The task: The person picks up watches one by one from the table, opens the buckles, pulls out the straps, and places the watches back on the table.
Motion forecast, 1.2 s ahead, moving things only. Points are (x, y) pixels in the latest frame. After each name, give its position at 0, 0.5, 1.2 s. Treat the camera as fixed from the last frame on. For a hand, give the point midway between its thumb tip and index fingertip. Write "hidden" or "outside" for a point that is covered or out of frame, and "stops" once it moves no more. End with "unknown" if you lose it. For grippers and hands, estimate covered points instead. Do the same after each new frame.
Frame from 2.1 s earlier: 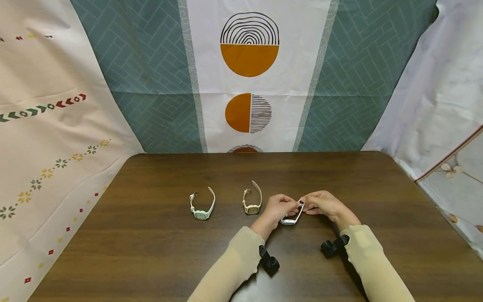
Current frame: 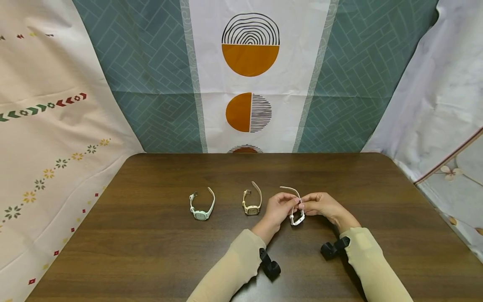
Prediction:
left hand: (297, 199) (292, 195) (287, 192)

